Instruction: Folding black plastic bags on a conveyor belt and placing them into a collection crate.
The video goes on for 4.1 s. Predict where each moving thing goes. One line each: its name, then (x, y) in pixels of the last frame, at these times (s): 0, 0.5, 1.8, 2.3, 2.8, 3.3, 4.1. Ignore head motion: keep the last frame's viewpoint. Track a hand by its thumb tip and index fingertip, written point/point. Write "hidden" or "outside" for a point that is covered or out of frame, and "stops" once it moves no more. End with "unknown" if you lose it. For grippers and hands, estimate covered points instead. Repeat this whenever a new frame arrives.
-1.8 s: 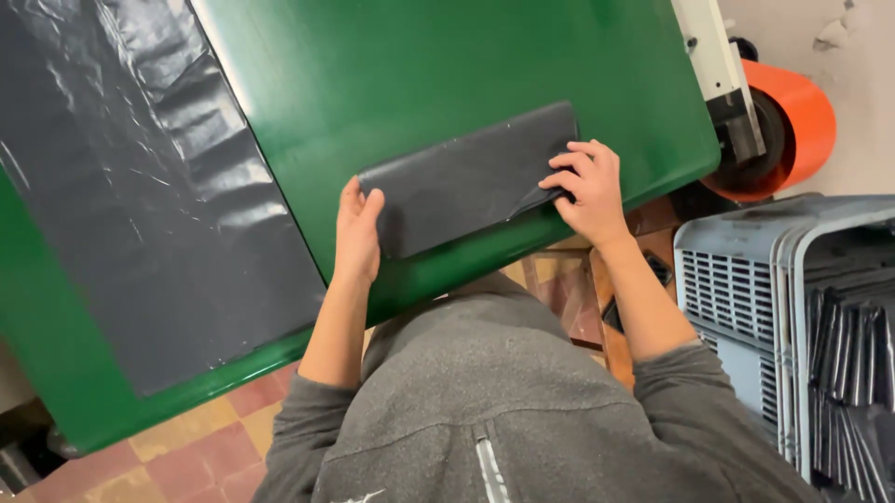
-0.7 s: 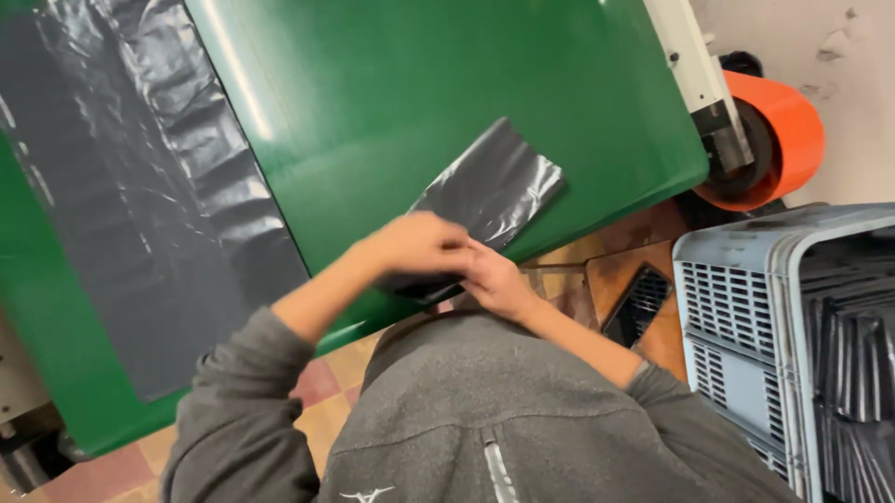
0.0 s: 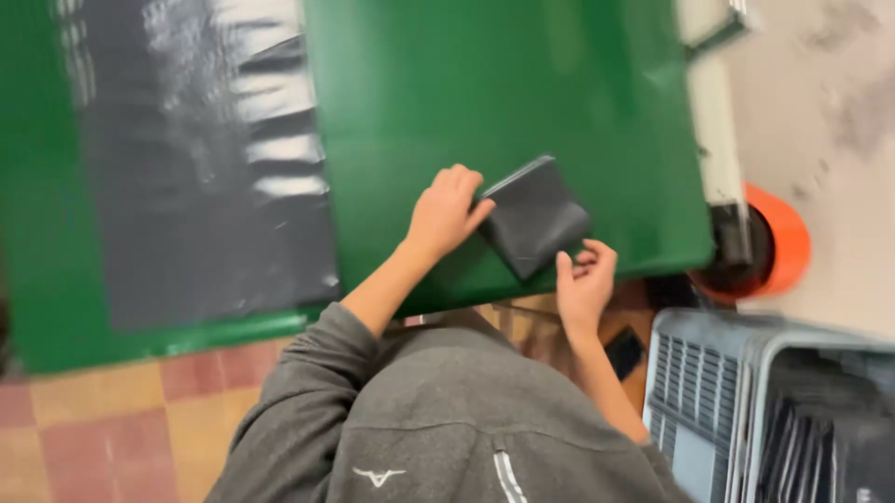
black plastic bag: (534, 217) (480, 219) stops
black plastic bag: (203, 156) (203, 156) (257, 125) (265, 108) (236, 141) (233, 158) (303, 186)
left hand: (486, 201)/(471, 184) (308, 307)/(287, 273) (135, 33)/(137, 29) (191, 57)/(159, 30) (101, 124)/(163, 119) (208, 232)/(201, 231) (246, 148)/(265, 195)
right hand: (552, 252)/(562, 240) (337, 286)/(315, 241) (338, 39)/(337, 20) (303, 26)/(304, 7) (321, 171)/(308, 165) (251, 243)/(220, 208) (332, 244)/(329, 243)

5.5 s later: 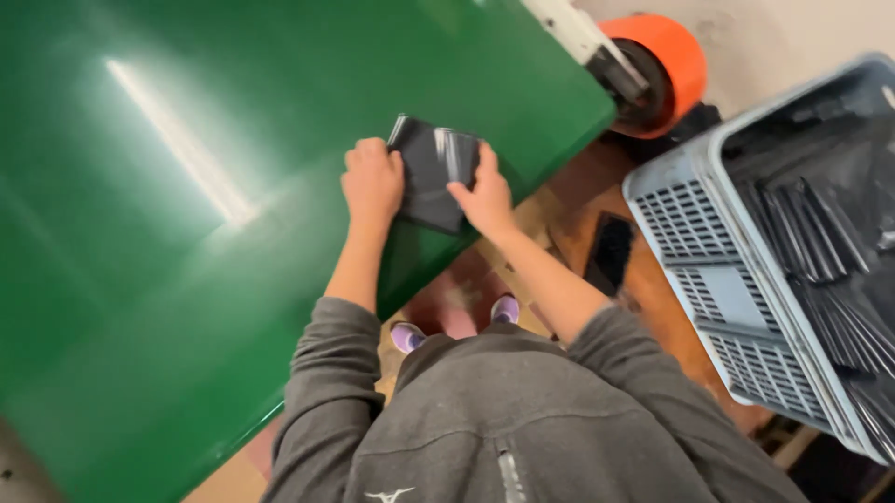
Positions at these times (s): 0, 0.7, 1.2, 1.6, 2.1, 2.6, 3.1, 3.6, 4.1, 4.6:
black plastic bag: (436, 176) (607, 214) outside outside outside hidden hidden hidden hidden hidden
black plastic bag: (432, 170) (651, 205) outside outside outside hidden hidden hidden hidden hidden
black plastic bag: hidden hidden hidden (462, 142) (462, 142) (462, 142) (422, 164) (385, 190) (373, 132) (371, 123)
left hand: (398, 153)/(380, 151) (682, 204)/(698, 178) (588, 224)/(587, 207) (583, 227)/(583, 211) (516, 291)/(506, 276) (497, 307)/(503, 281) (472, 304)/(483, 276) (436, 307)/(444, 278) (288, 117)/(282, 120) (320, 128)/(325, 126)
right hand: (448, 186)/(479, 141) (715, 203)/(721, 186) outside outside (892, 210)/outside outside (543, 225)/(528, 223) (581, 187)/(585, 160) (413, 59)/(418, 49) (393, 58)/(386, 43)

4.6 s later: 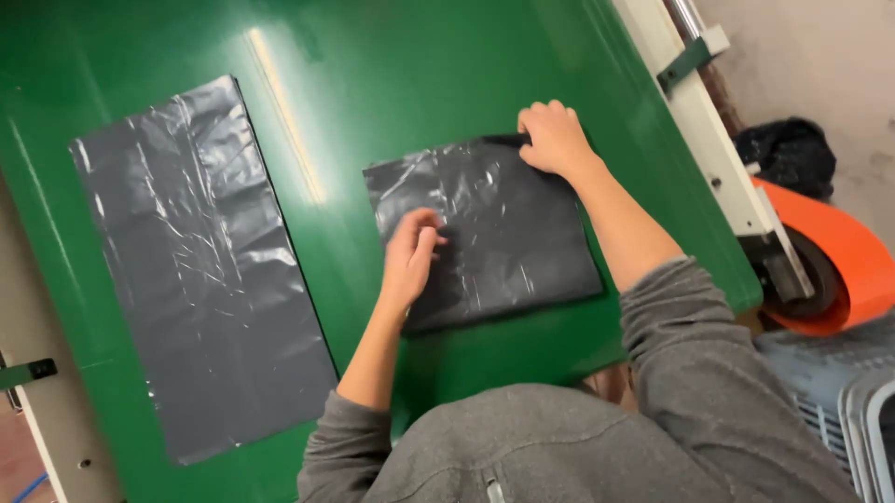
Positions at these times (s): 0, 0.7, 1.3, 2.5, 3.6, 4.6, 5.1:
black plastic bag: (485, 232) (498, 289) (529, 297) (508, 303) stops
black plastic bag: (204, 268) (204, 268) (204, 268) (230, 272) (321, 282) (308, 310) (318, 328)
left hand: (432, 228)/(435, 216) (448, 352)/(433, 327) (493, 281)/(491, 306) (292, 407)/(268, 398) (163, 290)/(158, 285) (137, 355)/(186, 334) (260, 432)/(256, 432)
right hand: (530, 156)/(528, 140) (581, 312)/(575, 305) (544, 356)/(533, 350) (275, 422)/(263, 373) (279, 239)/(279, 232) (300, 372)/(287, 371) (278, 443)/(245, 424)

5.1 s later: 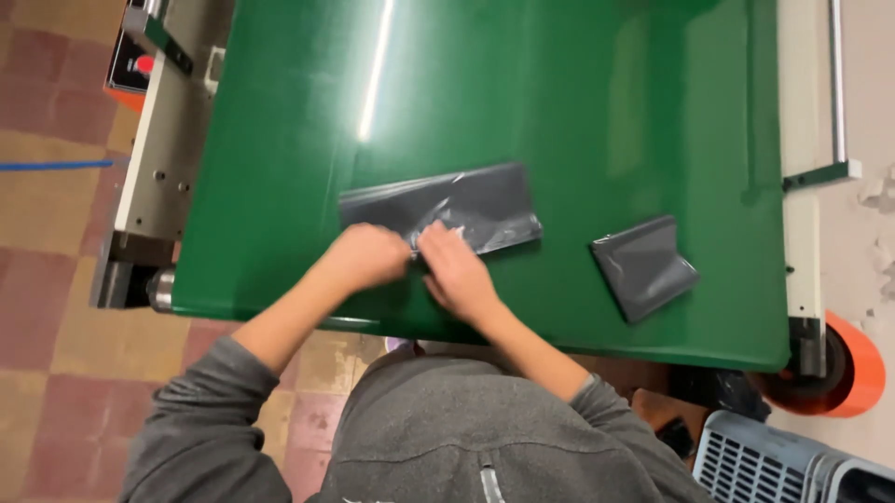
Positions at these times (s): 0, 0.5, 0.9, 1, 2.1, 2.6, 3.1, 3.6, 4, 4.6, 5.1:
black plastic bag: (645, 267) (645, 267) (645, 267) (645, 267) (712, 308) outside outside hidden hidden hidden hidden
black plastic bag: (441, 210) (476, 222) (514, 245) (551, 263) (822, 347) outside outside hidden hidden hidden hidden
black plastic bag: hidden hidden hidden hidden hidden hidden hidden (442, 224) (442, 224) (452, 220) (481, 251)
left hand: (397, 262)/(388, 261) (447, 184)/(439, 211) (491, 219)/(479, 210) (527, 239)/(520, 227) (792, 319)/(808, 297) outside outside (782, 495)/(800, 482) (594, 464)/(595, 435) (473, 435)/(470, 399) (433, 256)/(432, 242)
right hand: (438, 273)/(428, 236) (501, 255)/(494, 252) (515, 266)/(515, 267) (536, 283)/(532, 274) (823, 354)/outside outside outside outside (616, 465)/(616, 425) (530, 400)/(514, 392) (615, 271)/(619, 256)

